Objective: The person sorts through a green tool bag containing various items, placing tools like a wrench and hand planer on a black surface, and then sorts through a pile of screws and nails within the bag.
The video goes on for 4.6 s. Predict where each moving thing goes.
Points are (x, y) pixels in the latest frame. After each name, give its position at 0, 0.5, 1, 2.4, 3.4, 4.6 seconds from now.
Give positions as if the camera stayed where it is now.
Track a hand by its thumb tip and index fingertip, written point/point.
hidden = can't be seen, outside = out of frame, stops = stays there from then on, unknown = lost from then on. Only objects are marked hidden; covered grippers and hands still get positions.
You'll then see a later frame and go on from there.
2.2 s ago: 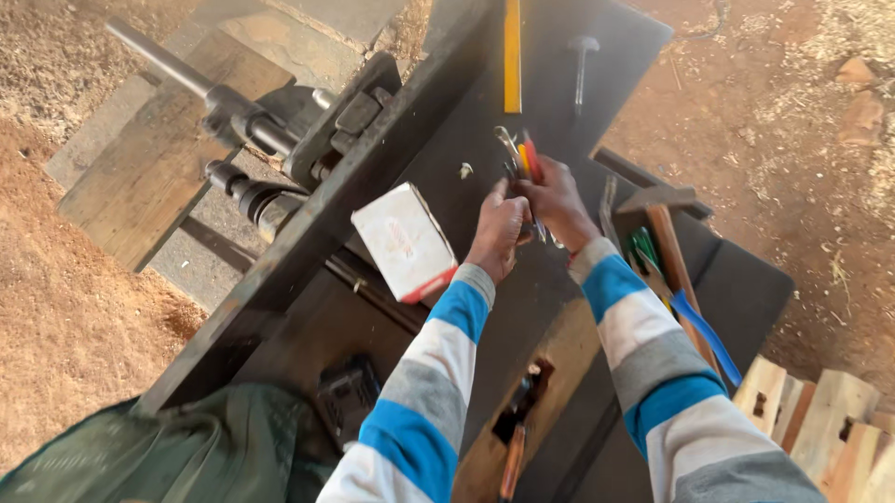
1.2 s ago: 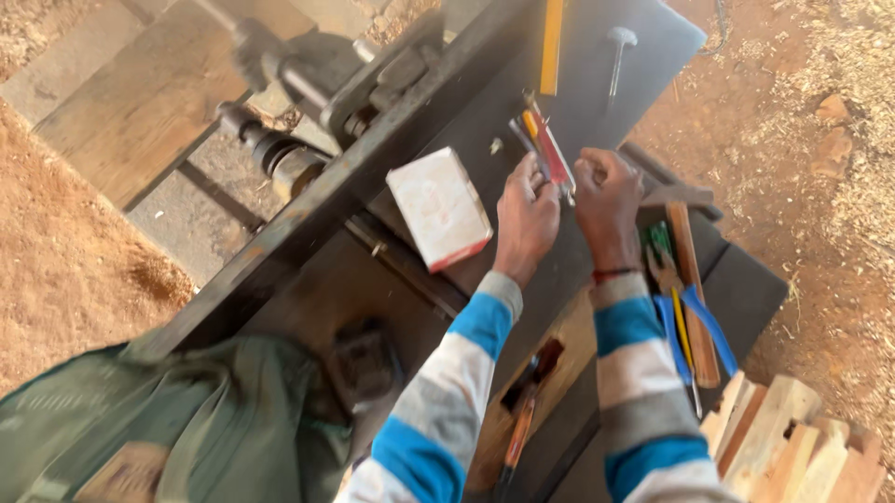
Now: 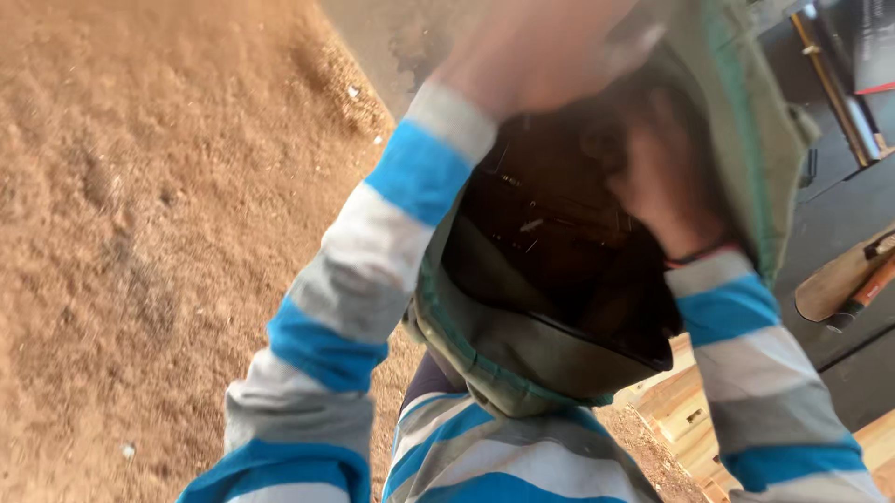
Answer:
green canvas tool bag: (601, 224) (571, 226) (569, 224) (559, 217) (552, 252) (549, 267)
right hand: (621, 154)/(618, 126) (627, 240)/(639, 203) (707, 277)/(720, 263) (457, 284)/(429, 261) (472, 260)/(461, 252) (506, 260)/(495, 242)

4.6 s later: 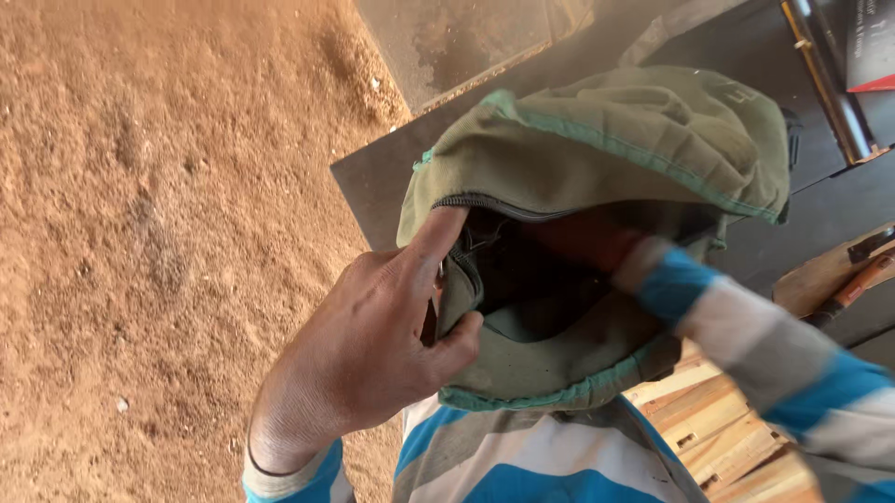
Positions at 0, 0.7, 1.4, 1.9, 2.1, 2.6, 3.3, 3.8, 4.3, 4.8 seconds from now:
green canvas tool bag: (587, 231) (584, 226) (647, 185) (581, 131) (551, 138) (544, 156) (528, 170) (546, 173) (587, 161) (511, 165)
left hand: (463, 328)/(448, 221) (397, 233)/(392, 196) outside outside outside outside outside unknown
right hand: (532, 226)/(521, 207) (522, 264)/(501, 245) (685, 172)/(670, 138) (621, 217)/(638, 181) (563, 246)/(563, 207) (710, 300)/(732, 286) (588, 257)/(565, 252) (595, 202)/(598, 183) (590, 213)/(584, 188) (503, 289)/(475, 268)

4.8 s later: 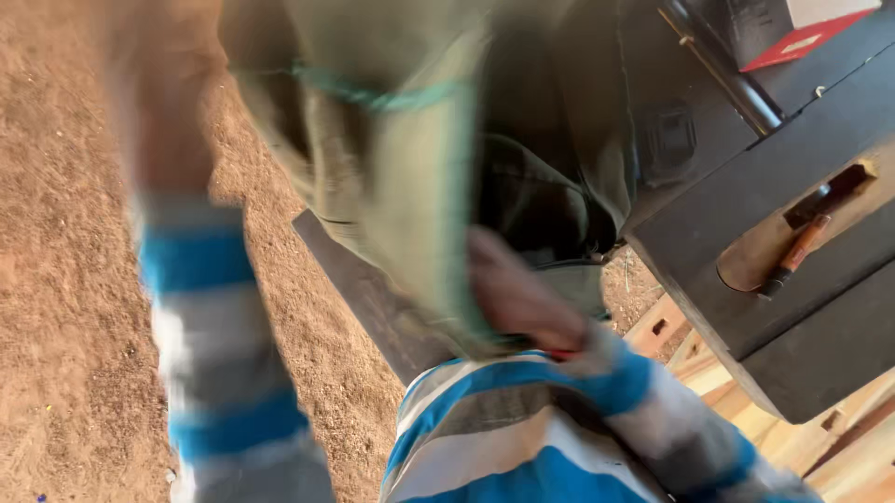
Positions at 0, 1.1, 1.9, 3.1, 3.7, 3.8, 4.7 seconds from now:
green canvas tool bag: (447, 161) (486, 201) (517, 200) (502, 223) (482, 226) (490, 234) (479, 212)
left hand: (280, 34)/(285, 32) (462, 257)/(468, 224) (427, 130)/(454, 134) (422, 283)/(408, 272) (393, 229)/(394, 192) (405, 225)/(403, 205) (410, 259)/(414, 204)
right hand: (447, 270)/(426, 254) (538, 204)/(536, 179) (511, 128)/(520, 126) (595, 220)/(595, 183) (473, 179)/(471, 150) (484, 174)/(483, 157) (518, 252)/(512, 189)

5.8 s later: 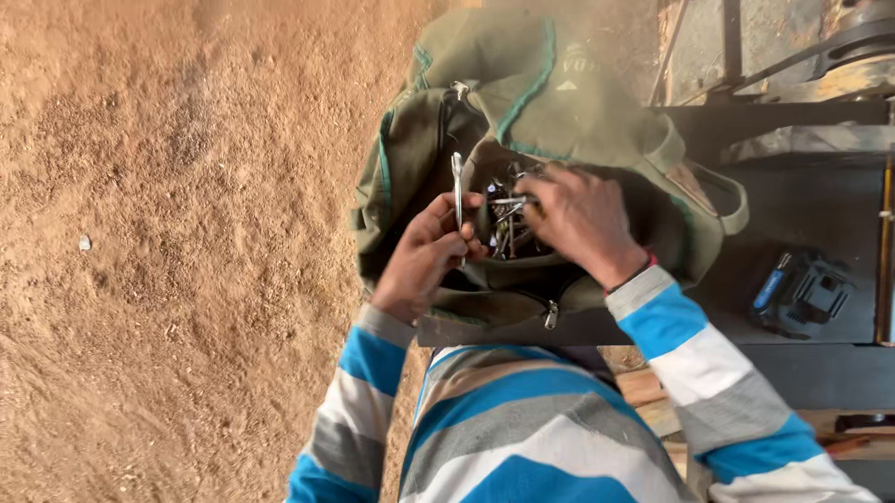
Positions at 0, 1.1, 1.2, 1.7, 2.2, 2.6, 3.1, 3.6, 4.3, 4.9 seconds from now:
silver open-ended wrench: (459, 203) (408, 189) (411, 193) (463, 200) (449, 194) (446, 199) (461, 216) (463, 225) (459, 208) (426, 243)
small yellow abrasive disc: hidden (538, 204) (539, 211) hidden hidden hidden hidden (554, 228) hidden hidden
bunch of drill bits and metal strips: (510, 201) (551, 150) (552, 148) (560, 199) (542, 199) (561, 172) (535, 189) (552, 170) (533, 165) (529, 172)
left hand: (468, 240)/(479, 200) (431, 216)/(447, 193) (443, 202)/(467, 194) (496, 221)/(489, 197) (472, 212)/(467, 176) (472, 217)/(462, 212) (478, 236)/(466, 223) (462, 249)/(459, 233) (478, 237)/(459, 220) (465, 234)/(473, 215)
right hand: (525, 208)/(523, 190) (542, 151)/(550, 180) (539, 163)/(545, 195) (560, 220)/(560, 210) (530, 210)/(540, 195) (560, 185)/(556, 174) (549, 202)/(566, 190) (539, 188)/(555, 176) (532, 181)/(552, 173) (533, 187)/(547, 170)

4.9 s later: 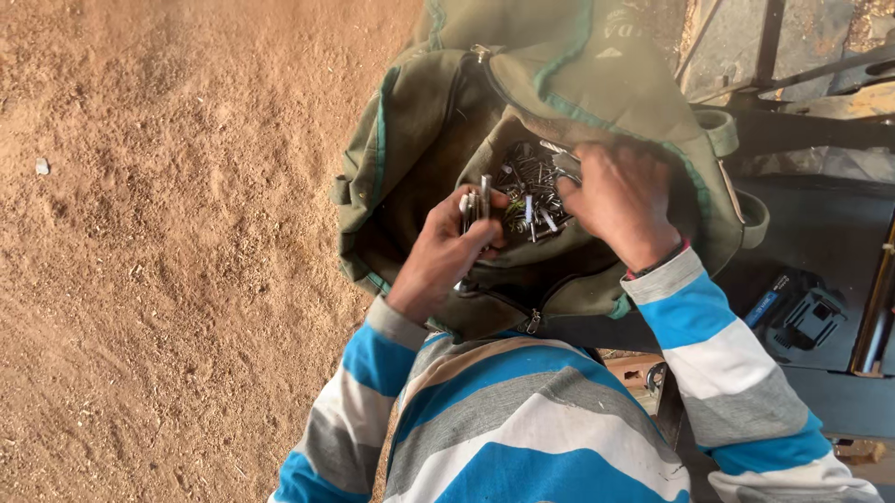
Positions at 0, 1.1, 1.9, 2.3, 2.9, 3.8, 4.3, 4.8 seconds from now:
silver open-ended wrench: (466, 238) hidden hidden (503, 167) (503, 211) outside (761, 344) (761, 344)
small yellow abrasive disc: hidden (657, 261) (686, 250) outside outside outside outside (882, 367)
bunch of drill bits and metal strips: (564, 162) (622, 224) (624, 218) (815, 236) (838, 255) outside outside (810, 353)
left hand: (495, 226)/(504, 206) (508, 236)/(527, 196) (510, 241)/(533, 222) (494, 170)/(500, 156) (490, 159)/(497, 145) (744, 201)/(739, 170) (729, 205)/(717, 183) (811, 271)/(810, 250)
right hand: (566, 178)/(583, 161) (616, 180)/(602, 209) (603, 173)/(563, 177) (737, 212)/(680, 213) (738, 237)/(731, 220) (787, 218)/(842, 182) (832, 214)/(842, 204) (847, 187)/(848, 191)

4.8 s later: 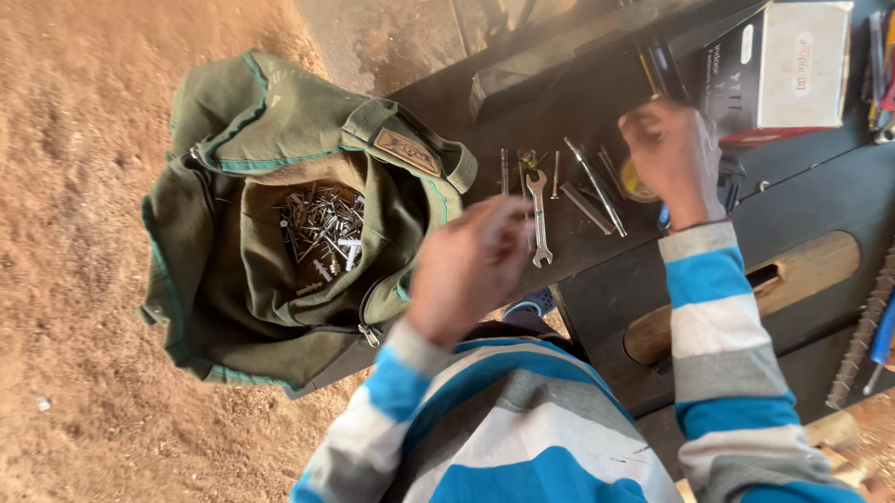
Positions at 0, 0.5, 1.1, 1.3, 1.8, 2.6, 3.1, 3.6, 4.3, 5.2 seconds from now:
left hand: (529, 230)/(525, 209) (359, 304)/(323, 261) (314, 298)/(274, 238) (331, 293)/(327, 252) (368, 302)/(339, 245) (334, 293)/(320, 265) (341, 239)/(332, 218) (302, 282)/(298, 268) (296, 262)/(284, 245) (330, 278)/(326, 238)
right hand: (622, 117)/(630, 119) (346, 249)/(346, 240) (341, 271)/(322, 233) (362, 267)/(366, 251) (352, 259)/(364, 251) (349, 321)/(357, 283) (376, 257)/(374, 238) (348, 263)/(353, 248) (344, 230)/(337, 218) (348, 266)/(340, 215)

